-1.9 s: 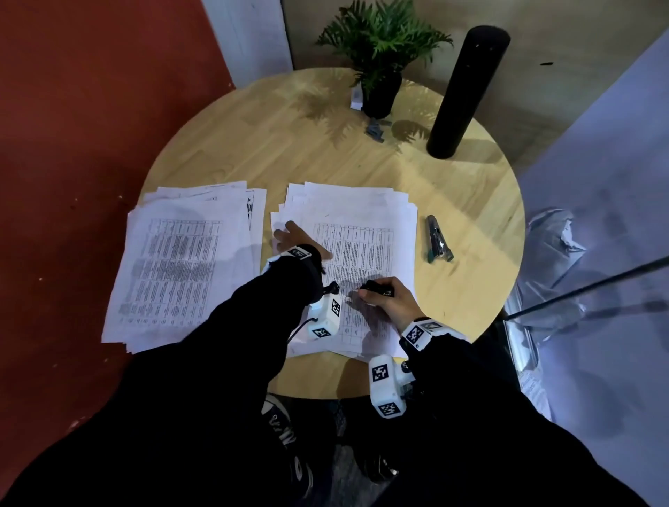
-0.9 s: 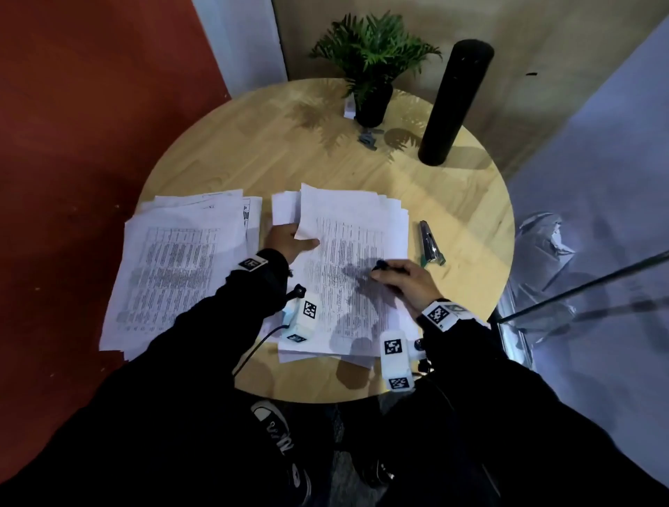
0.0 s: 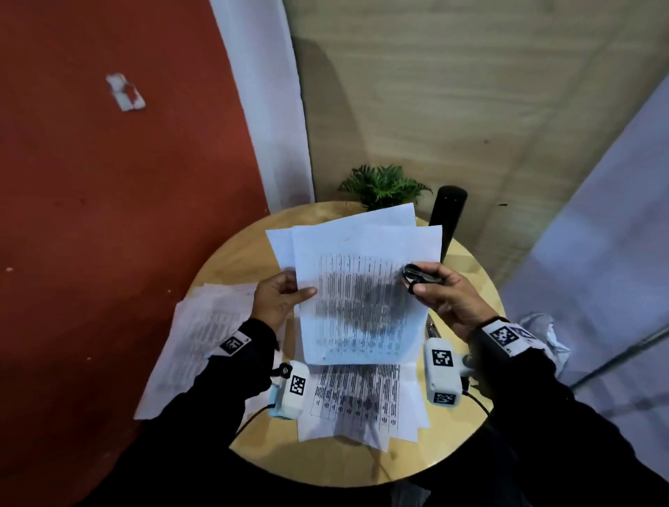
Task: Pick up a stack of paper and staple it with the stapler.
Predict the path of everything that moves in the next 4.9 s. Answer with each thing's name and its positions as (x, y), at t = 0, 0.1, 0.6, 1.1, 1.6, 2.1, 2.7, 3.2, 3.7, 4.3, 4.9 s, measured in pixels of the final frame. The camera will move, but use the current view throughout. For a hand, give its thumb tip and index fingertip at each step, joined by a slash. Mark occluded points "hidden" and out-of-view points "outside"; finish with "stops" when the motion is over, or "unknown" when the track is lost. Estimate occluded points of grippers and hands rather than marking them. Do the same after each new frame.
small black staple remover: (420, 276) (425, 271) (442, 249) (454, 234) (445, 238) (436, 255) (368, 222) (353, 213) (359, 218) (358, 220) (375, 200)
set of sheets with faint printed table: (363, 293) (366, 288) (364, 269) (364, 263) (361, 269) (359, 257) (324, 294) (328, 294) (335, 293) (328, 304) (346, 290)
left hand: (313, 295)/(310, 284) (309, 290)/(295, 283) (308, 257)/(304, 236) (307, 196)/(288, 154) (334, 196)/(314, 202) (321, 201)/(314, 207) (329, 205)/(319, 209) (340, 205)/(323, 204) (344, 201)/(328, 207) (340, 218)/(328, 214) (342, 194)/(343, 195)
right hand: (422, 293)/(412, 265) (427, 291)/(416, 261) (447, 276)/(433, 239) (472, 267)/(448, 224) (456, 270)/(435, 225) (447, 289)/(428, 245) (352, 236)/(350, 197) (343, 215)/(336, 181) (350, 214)/(337, 184) (350, 213)/(346, 200) (349, 212)/(353, 182)

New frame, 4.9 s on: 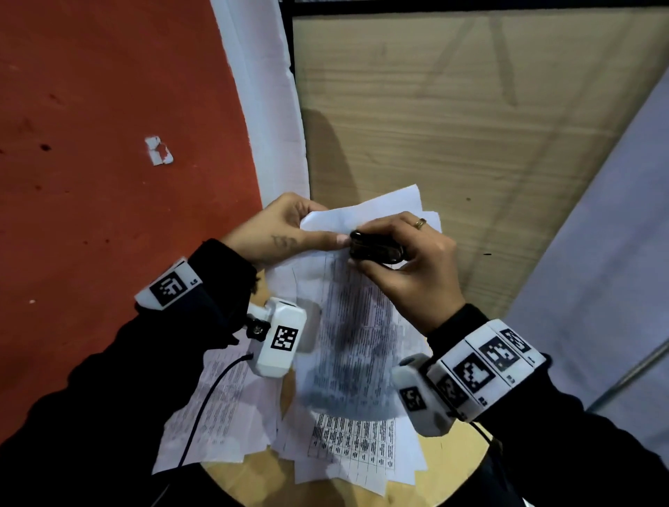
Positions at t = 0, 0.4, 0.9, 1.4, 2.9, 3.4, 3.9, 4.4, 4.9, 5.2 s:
small black staple remover: (376, 248) (374, 244) (367, 252) (361, 259) (374, 230) (381, 228) (382, 222) (380, 224) (374, 225) (372, 228)
set of sheets with faint printed table: (358, 314) (360, 302) (359, 304) (350, 311) (340, 275) (347, 274) (339, 273) (350, 288) stops
left hand: (351, 242)/(351, 243) (359, 229)/(353, 234) (356, 236)/(343, 245) (350, 248)/(317, 258) (333, 219)/(321, 217) (345, 225)/(333, 215) (360, 227)/(347, 224) (372, 223)/(350, 224) (366, 237)/(357, 226) (364, 235)/(362, 224)
right hand: (355, 256)/(359, 233) (355, 244)/(362, 227) (351, 252)/(359, 241) (345, 259)/(351, 248) (356, 248)/(358, 216) (363, 252)/(361, 220) (365, 243)/(364, 209) (365, 235)/(362, 203) (365, 229)/(361, 210) (363, 231)/(362, 212)

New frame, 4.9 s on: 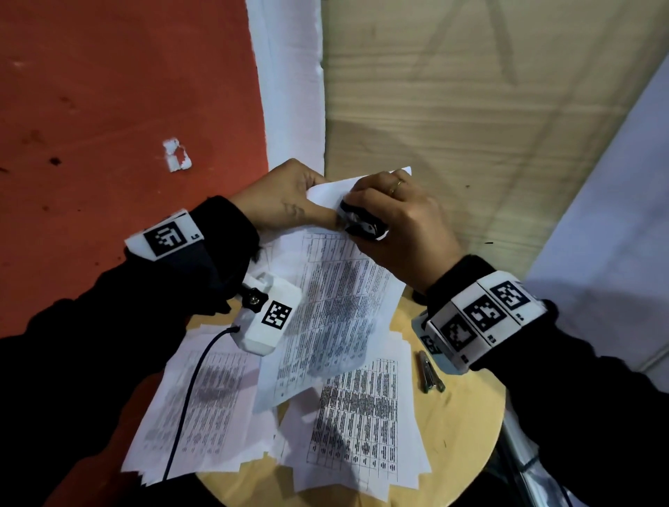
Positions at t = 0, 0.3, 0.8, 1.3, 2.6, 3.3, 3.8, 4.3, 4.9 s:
small black staple remover: (363, 221) (361, 223) (369, 219) (376, 201) (405, 230) (351, 276) (351, 352) (370, 410) (374, 408)
set of sheets with faint printed table: (332, 291) (333, 294) (348, 293) (343, 283) (341, 253) (255, 275) (216, 387) (225, 401) (218, 401)
left hand: (353, 234)/(344, 221) (351, 232)/(349, 220) (349, 232)/(352, 214) (349, 201)/(351, 197) (293, 194)/(276, 171) (225, 247)/(222, 239) (178, 346)/(172, 347) (195, 365)/(170, 356) (320, 378)/(293, 370)
right hand: (353, 225)/(348, 204) (351, 228)/(348, 207) (350, 221)/(353, 205) (348, 213)/(360, 188) (386, 248)/(399, 221) (341, 285)/(349, 269) (341, 361)/(353, 347) (355, 422)/(363, 410) (357, 412)/(371, 411)

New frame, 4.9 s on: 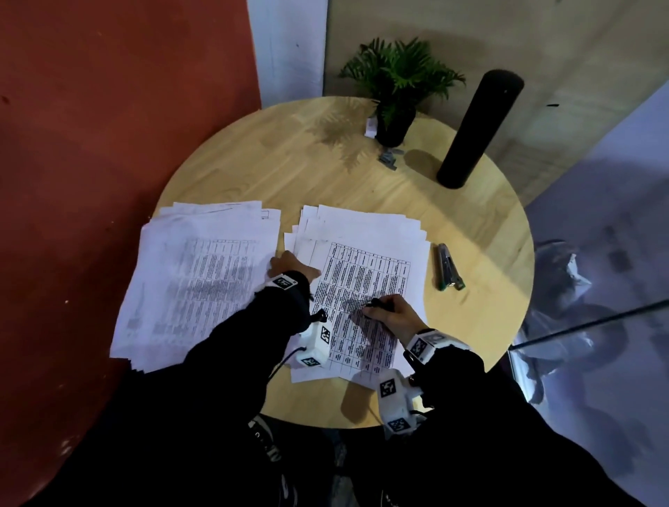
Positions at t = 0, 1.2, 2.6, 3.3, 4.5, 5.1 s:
small black staple remover: (380, 305) (385, 303) (526, 64) outside outside outside
set of sheets with bold printed table: (355, 300) (352, 297) (371, 100) (435, 100) (392, 170) (412, 185)
left hand: (320, 270)/(288, 259) (314, 272)/(304, 265) (251, 115)/(270, 106) outside outside unknown
right hand: (362, 308)/(378, 309) (367, 304)/(375, 302) (595, 54)/(501, 41) outside unknown

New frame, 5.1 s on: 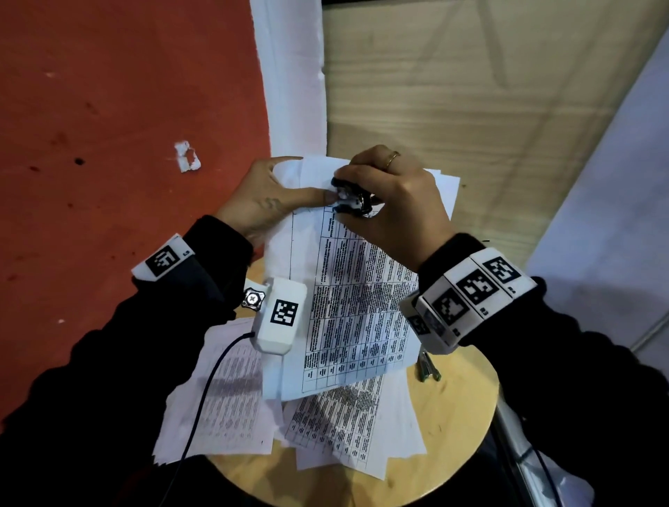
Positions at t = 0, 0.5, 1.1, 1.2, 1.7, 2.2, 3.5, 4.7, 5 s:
small black staple remover: (355, 198) (354, 198) (365, 189) (364, 189) (379, 198) (362, 212) (343, 220) (342, 222) (354, 211)
set of sheets with bold printed table: (350, 278) (329, 277) (341, 267) (341, 264) (321, 240) (324, 256) (333, 297) (323, 298) (335, 280)
left hand: (338, 197)/(339, 175) (334, 199)/(340, 175) (349, 185)/(317, 162) (341, 188)/(319, 165) (325, 176)/(311, 165) (325, 197)/(305, 175) (331, 222)/(320, 210) (334, 227)/(331, 210) (333, 211)/(332, 208)
right hand: (343, 205)/(337, 178) (340, 204)/(335, 182) (337, 203)/(344, 169) (338, 203)/(344, 169) (357, 210)/(363, 189) (342, 240)/(340, 202) (333, 235)/(326, 195) (330, 221)/(326, 204) (334, 216)/(333, 191)

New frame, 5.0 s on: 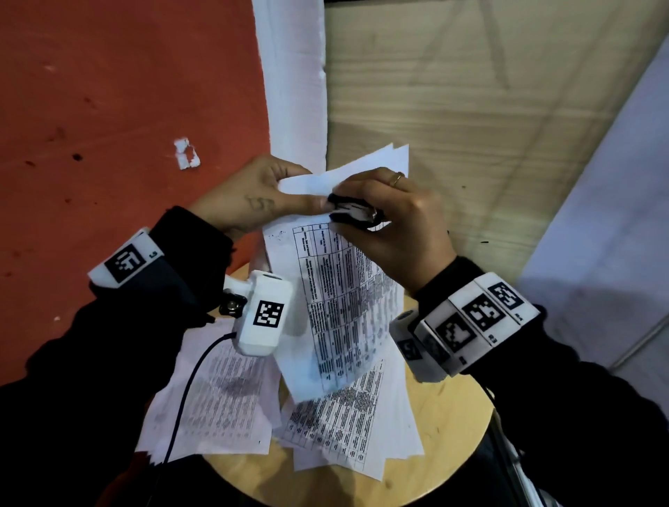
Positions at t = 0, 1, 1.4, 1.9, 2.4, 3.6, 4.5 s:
small black staple remover: (356, 211) (371, 197) (414, 228) (410, 213) (397, 240) (385, 396) (403, 356)
set of sheets with bold printed table: (337, 280) (343, 243) (325, 259) (334, 247) (296, 263) (229, 376) (229, 376)
set of sheets with bold printed table: (339, 416) (339, 416) (339, 416) (339, 416) (339, 416) (340, 390) (343, 346)
left hand: (336, 210)/(335, 208) (332, 184)/(312, 196) (311, 193)/(291, 195) (286, 182)/(286, 158) (256, 256)/(238, 237) (323, 370)/(299, 353) (319, 334)/(313, 329)
right hand: (337, 216)/(336, 190) (354, 201)/(360, 183) (376, 246)/(396, 217) (391, 243)/(390, 204) (378, 251)/(385, 232) (373, 397)/(377, 404) (395, 359)/(398, 353)

